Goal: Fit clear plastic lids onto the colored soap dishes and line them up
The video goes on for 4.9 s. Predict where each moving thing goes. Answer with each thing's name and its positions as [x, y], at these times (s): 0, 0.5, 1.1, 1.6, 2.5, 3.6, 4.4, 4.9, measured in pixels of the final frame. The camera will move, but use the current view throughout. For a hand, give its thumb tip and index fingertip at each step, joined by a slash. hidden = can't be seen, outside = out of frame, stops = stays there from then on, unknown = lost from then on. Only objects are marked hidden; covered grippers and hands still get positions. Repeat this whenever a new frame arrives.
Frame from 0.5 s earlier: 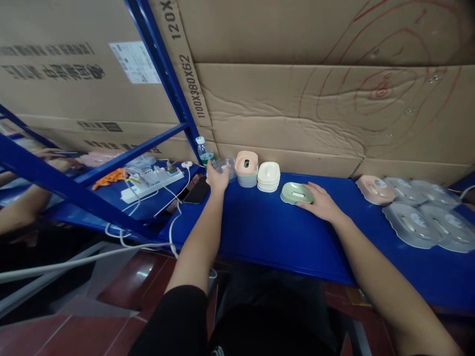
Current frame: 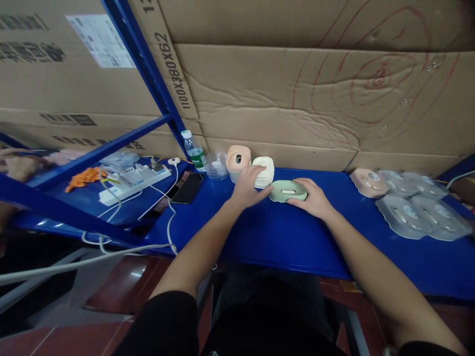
green soap dish: [288, 192] [284, 195] [293, 190] [290, 181] [237, 155] stops
cream soap dish tray: hidden hidden [281, 207] [281, 207] [280, 206] [279, 205] [280, 205] [288, 190]
left hand: [269, 186]/[263, 168] [281, 212]/[284, 179] [281, 200]/[284, 181] [277, 197]/[273, 189] [244, 169]/[232, 156] [241, 168]/[230, 158] [242, 164]/[229, 151] [266, 191]/[278, 191]
right hand: [287, 201]/[291, 182] [283, 206]/[284, 188] [310, 183]/[306, 181] [318, 171]/[307, 179] [283, 214]/[281, 196] [283, 216]/[280, 196] [286, 223]/[280, 197] [294, 199]/[293, 184]

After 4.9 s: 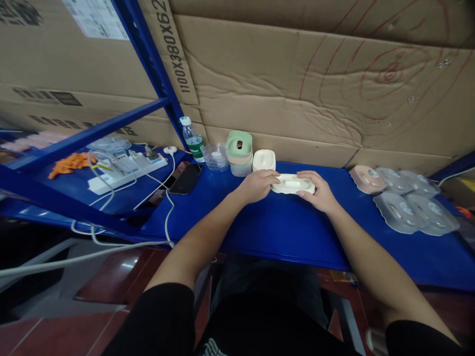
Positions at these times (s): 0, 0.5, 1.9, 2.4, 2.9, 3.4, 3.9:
cream soap dish tray: [292, 184] [282, 162] [265, 157] stops
clear plastic lid: [368, 177] [368, 177] [341, 175] [317, 177] [308, 184] [306, 182] [315, 168]
pink soap dish: [367, 180] [367, 180] [338, 178] [315, 180] [306, 187] [304, 186] [292, 194]
left hand: [268, 184]/[281, 184] [275, 179]/[277, 172] [246, 159]/[237, 148] [244, 157]/[231, 145] [245, 158]/[232, 146] [247, 158]/[232, 143] [271, 172]/[264, 153]
right hand: [297, 193]/[296, 178] [313, 172]/[316, 159] [331, 177]/[342, 169] [311, 184]/[316, 171] [304, 194]/[305, 177] [309, 191]/[307, 177] [340, 162]/[319, 169]

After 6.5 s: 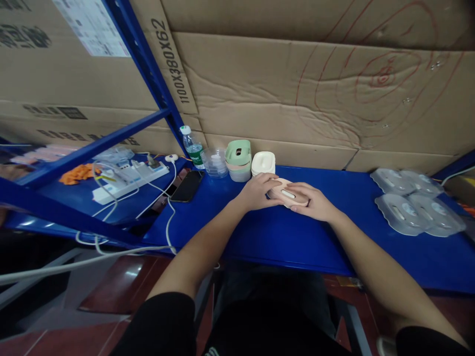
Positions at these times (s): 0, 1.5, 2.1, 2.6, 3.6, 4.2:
pink soap dish: [289, 195] [301, 183] [278, 158] [234, 138] [236, 147] [237, 148]
cream soap dish tray: hidden [284, 206] [284, 206] [284, 206] [283, 201] [287, 189]
left hand: [284, 204]/[282, 186] [286, 200]/[284, 173] [270, 177]/[267, 174] [232, 156]/[228, 150] [238, 158]/[224, 146] [256, 168]/[254, 161]
right hand: [291, 209]/[286, 188] [323, 172]/[311, 176] [307, 179]/[305, 170] [292, 198]/[291, 181] [291, 220]/[285, 198] [290, 209]/[289, 186]

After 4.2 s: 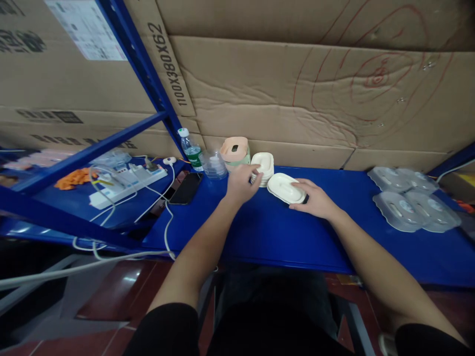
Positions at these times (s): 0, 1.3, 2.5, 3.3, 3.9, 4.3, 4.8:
cream soap dish tray: [286, 189] [260, 161] stops
clear plastic lid: [399, 210] [399, 210] [399, 210] [292, 192] [291, 191] [298, 183] [207, 132]
grey soap dish: [397, 214] [397, 214] [397, 214] [291, 196] [289, 200] stops
left hand: [254, 169]/[253, 162] [238, 161]/[217, 146] [245, 161]/[225, 146] [266, 177]/[263, 165] [282, 193]/[285, 187] [283, 199]/[281, 183] [215, 153]/[205, 148]
right hand: [290, 209]/[287, 186] [263, 173]/[266, 163] unknown

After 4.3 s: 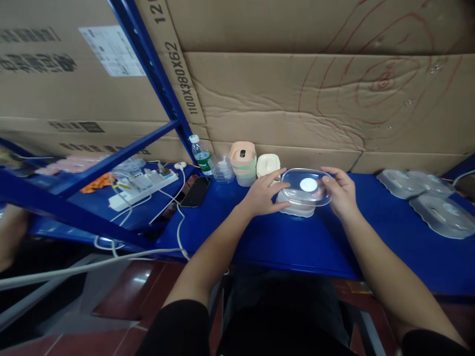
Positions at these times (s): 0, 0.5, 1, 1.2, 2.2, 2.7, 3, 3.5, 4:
clear plastic lid: [305, 187] [216, 140] [220, 165] stops
left hand: [290, 203]/[288, 187] [224, 159]/[214, 154] [224, 166]/[215, 159] [218, 166]/[211, 158] [213, 185]/[198, 180] [213, 185]/[198, 180] [213, 185]/[199, 180] [197, 163]/[189, 156] [292, 214]/[290, 184]
right hand: [320, 177]/[318, 171] [315, 178]/[316, 173] [303, 193]/[301, 182] [301, 195]/[300, 183] [298, 201]/[295, 189] [294, 210]/[292, 191] [295, 221]/[289, 192] [295, 220]/[288, 192] [295, 215]/[290, 187]

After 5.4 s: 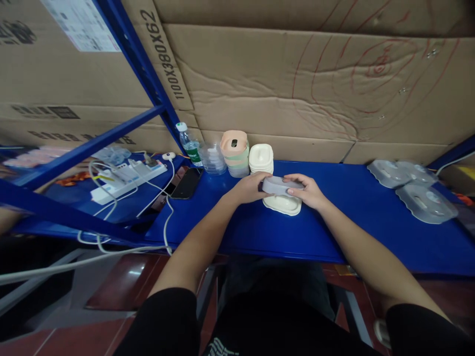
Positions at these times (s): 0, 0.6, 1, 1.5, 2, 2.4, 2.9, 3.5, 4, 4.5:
grey soap dish: [281, 186] [289, 181] [266, 148] [232, 139] stops
cream soap dish tray: [283, 204] [283, 204] [283, 204] [283, 204] [282, 201] [280, 200] [295, 179] [265, 158] [264, 154] [264, 153]
left hand: [271, 196]/[272, 176] [281, 203]/[281, 168] [262, 172]/[251, 159] [239, 152]/[216, 138] [238, 155]/[218, 138] [275, 190]/[274, 178] [278, 190]/[281, 185] [267, 168]/[267, 164] [269, 171]/[266, 159] [288, 189]/[288, 186]
right hand: [286, 191]/[284, 178] [301, 170]/[302, 170] [310, 164]/[306, 165] [288, 184]/[288, 179] [284, 199]/[281, 184] [286, 214]/[277, 192] [302, 178]/[299, 168] [304, 174]/[307, 159] [338, 158]/[348, 144] unknown

